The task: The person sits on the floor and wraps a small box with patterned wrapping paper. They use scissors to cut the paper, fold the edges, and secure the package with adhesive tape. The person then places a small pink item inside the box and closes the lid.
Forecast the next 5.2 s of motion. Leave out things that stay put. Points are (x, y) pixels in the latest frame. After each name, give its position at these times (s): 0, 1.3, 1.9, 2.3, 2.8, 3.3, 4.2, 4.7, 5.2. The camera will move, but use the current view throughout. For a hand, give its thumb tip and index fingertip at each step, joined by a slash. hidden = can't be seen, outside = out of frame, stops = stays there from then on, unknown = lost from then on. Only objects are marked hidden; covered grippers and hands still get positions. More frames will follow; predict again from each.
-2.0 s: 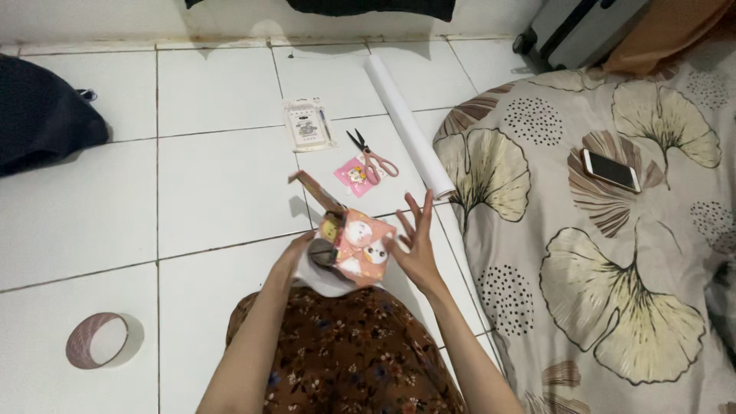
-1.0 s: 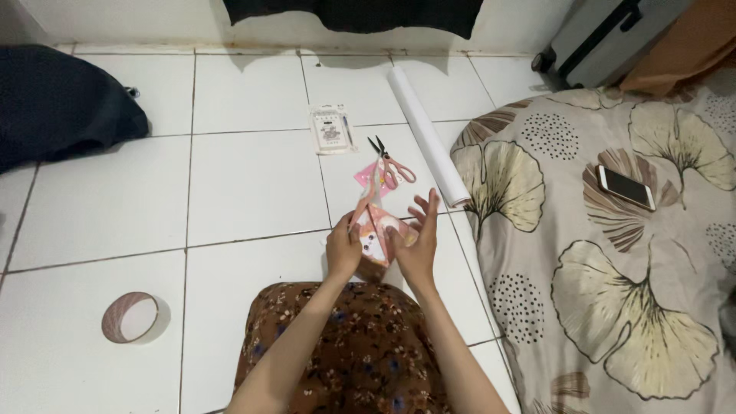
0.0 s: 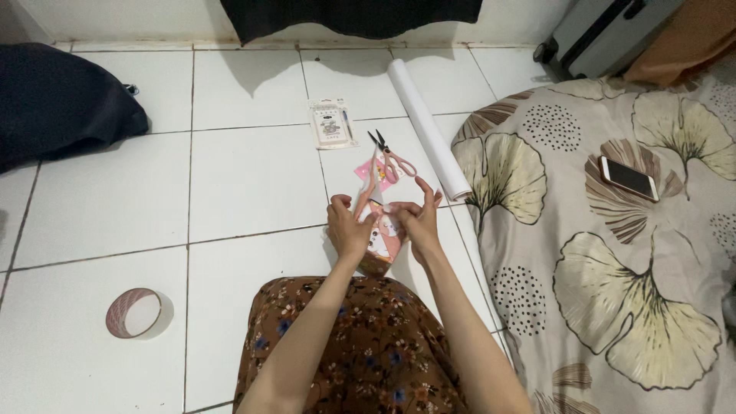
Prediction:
left hand: (375, 215)/(347, 201) (375, 217)/(360, 213) (375, 217)/(359, 211) (377, 218)/(360, 211) (378, 218)/(360, 210) (376, 220)/(359, 211) (373, 215)/(355, 209) stops
right hand: (399, 213)/(418, 179) (387, 208)/(397, 173) (384, 217)/(391, 176) (387, 224)/(395, 186) (394, 220)/(393, 183) (395, 219)/(397, 183) (377, 212)/(384, 203) (402, 190)/(403, 193) (440, 239)/(445, 234)

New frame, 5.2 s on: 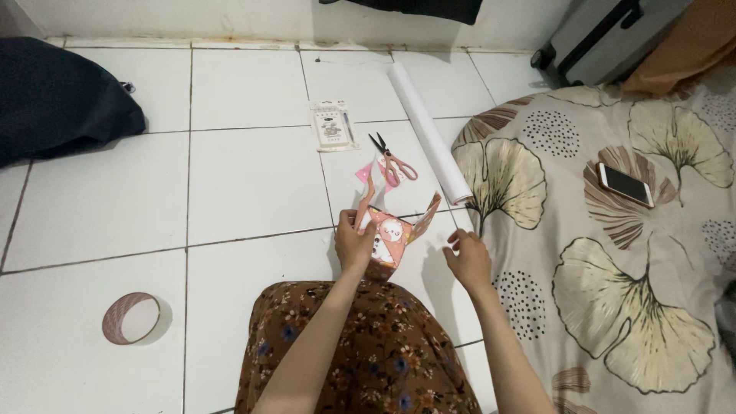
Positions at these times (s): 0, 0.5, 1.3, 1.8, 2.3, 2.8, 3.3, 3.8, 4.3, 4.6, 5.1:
small box covered in peach patterned wrapping paper: (388, 241) (384, 244) (386, 243) (386, 242) (387, 231) (386, 231) (384, 234) (384, 231) (381, 227) (376, 211) (366, 225)
left hand: (374, 223)/(356, 216) (374, 224)/(356, 217) (377, 224)/(358, 217) (374, 223)/(355, 215) (371, 238)/(364, 205) (390, 240)/(369, 209) (388, 240)/(376, 213) (387, 242)/(342, 223) (345, 226)/(366, 234) (313, 187)/(342, 189) (330, 158)/(368, 158)
right hand: (445, 247)/(450, 241) (391, 213)/(388, 216) (401, 212)/(388, 212) (405, 211)/(405, 212) (397, 223)/(402, 202) (406, 209)/(417, 195) (397, 219)/(420, 191) (400, 215)/(420, 184) (454, 208)/(425, 202) (423, 216)/(426, 189) (395, 281)/(425, 200)

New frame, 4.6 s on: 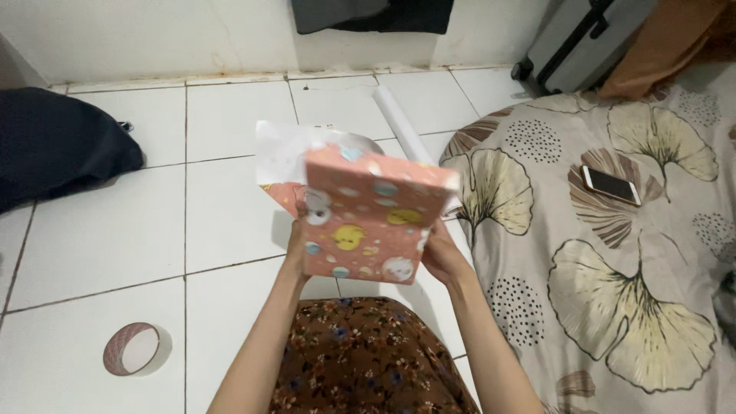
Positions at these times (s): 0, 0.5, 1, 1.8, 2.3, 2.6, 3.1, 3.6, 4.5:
small box covered in peach patterned wrapping paper: (366, 221) (353, 233) (371, 194) (431, 212) (404, 241) (400, 248) (390, 253) (371, 252) (360, 234)
left hand: (303, 202)/(332, 202) (315, 173)/(352, 170) (297, 167)/(332, 162) (379, 203)/(376, 198) (376, 242)/(375, 216) (391, 266)/(384, 231) (386, 253)/(364, 200) (319, 215)/(299, 172) (351, 228)/(324, 212)
right hand: (409, 223)/(412, 197) (382, 285)/(407, 206) (404, 250)/(395, 237) (481, 227)/(513, 228) (423, 222)/(440, 188) (418, 236)/(424, 209) (402, 243)/(403, 215) (397, 233)/(405, 201) (374, 233)/(378, 192)

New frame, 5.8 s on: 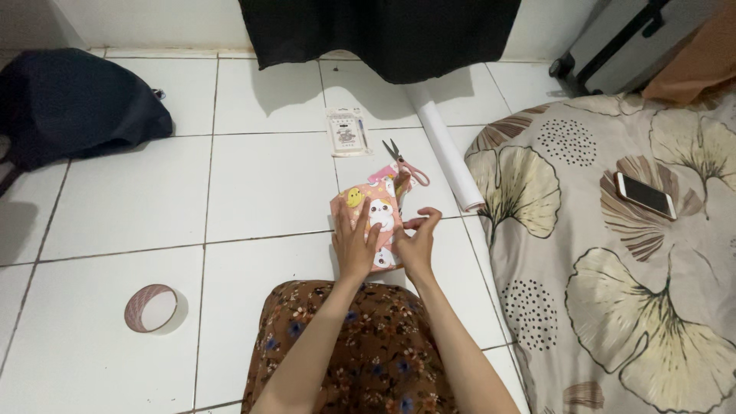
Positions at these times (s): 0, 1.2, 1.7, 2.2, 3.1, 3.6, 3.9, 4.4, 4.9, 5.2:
small box covered in peach patterned wrapping paper: (376, 227) (387, 226) (389, 222) (400, 234) (397, 231) (398, 234) stops
left hand: (380, 226)/(367, 199) (384, 259)/(367, 194) (331, 226)/(332, 195) (366, 210)/(361, 217) (365, 240)/(359, 224) (370, 242)/(366, 232) (373, 236)/(361, 222) (383, 249)/(372, 245) (387, 273)/(370, 239) (365, 274)/(367, 245)
right hand: (398, 227)/(421, 212) (436, 228)/(442, 218) (442, 257)/(459, 251) (437, 258)/(455, 253) (434, 240)/(433, 223) (423, 249)/(446, 229) (423, 250)/(455, 229) (426, 244)/(434, 222) (409, 277)/(407, 242) (424, 278)/(408, 249)

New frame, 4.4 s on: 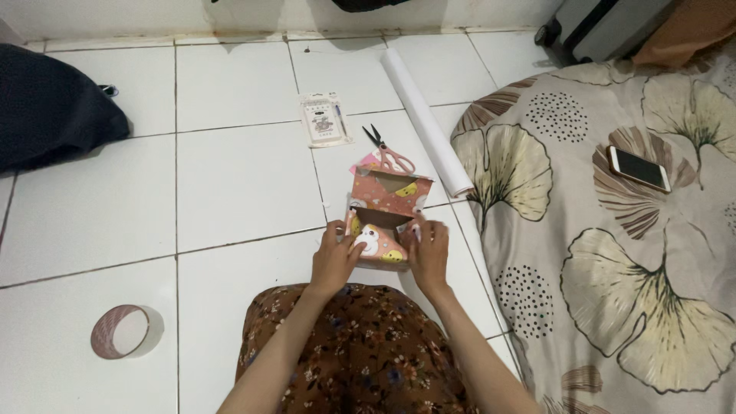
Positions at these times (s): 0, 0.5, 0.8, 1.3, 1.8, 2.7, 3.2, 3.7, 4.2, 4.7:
small box covered in peach patterned wrapping paper: (382, 230) (384, 231) (382, 231) (382, 234) (382, 235) (383, 236) (382, 233) (363, 232) (345, 249) (351, 231)
left hand: (364, 244)/(353, 239) (371, 268)/(351, 233) (348, 270)/(348, 239) (347, 259)/(354, 257) (353, 263)/(350, 268) (348, 263)/(354, 261) (351, 250)/(355, 250) (367, 274)/(366, 246) (329, 236)/(343, 235) (393, 229)/(393, 233)
right hand: (411, 235)/(417, 212) (394, 271)/(390, 235) (411, 269)/(392, 241) (404, 273)/(402, 266) (404, 274)/(404, 273) (410, 276)/(409, 257) (410, 259)/(400, 255) (384, 259)/(396, 215) (357, 267)/(350, 243) (404, 240)/(406, 220)

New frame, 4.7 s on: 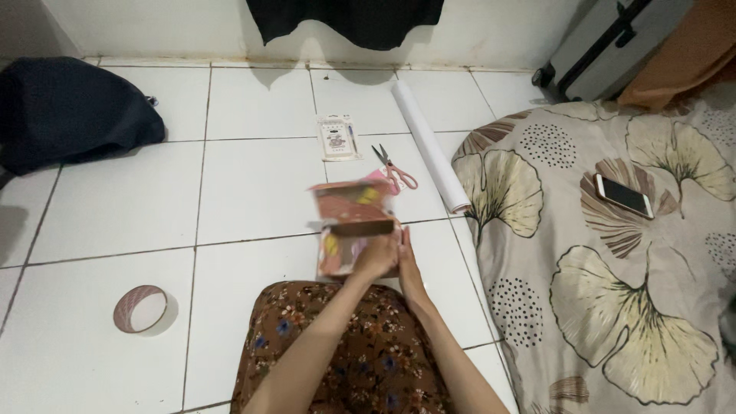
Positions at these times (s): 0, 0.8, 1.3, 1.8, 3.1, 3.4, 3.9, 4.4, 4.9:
small box covered in peach patterned wrapping paper: (357, 236) (365, 234) (366, 235) (370, 246) (346, 214) (347, 208) (344, 205) (355, 236) (355, 236)
pink card of hair clips: (382, 181) (382, 181) (382, 181) (382, 181) (373, 161) (387, 171) (439, 178) (362, 199) (366, 198)
left hand: (395, 235)/(395, 241) (333, 243)/(327, 225) (337, 249)/(328, 219) (340, 238)/(337, 227) (314, 212)/(315, 208) (315, 209)/(316, 209) (316, 203)/(295, 183) (340, 193)/(331, 177) (327, 226)/(305, 214)
right hand: (405, 245)/(408, 229) (397, 241)/(402, 216) (394, 245)/(406, 216) (396, 212)/(390, 203) (378, 182)/(375, 164) (380, 195)/(382, 171) (453, 183)/(455, 171) (395, 211)/(384, 176) (374, 210)/(383, 179)

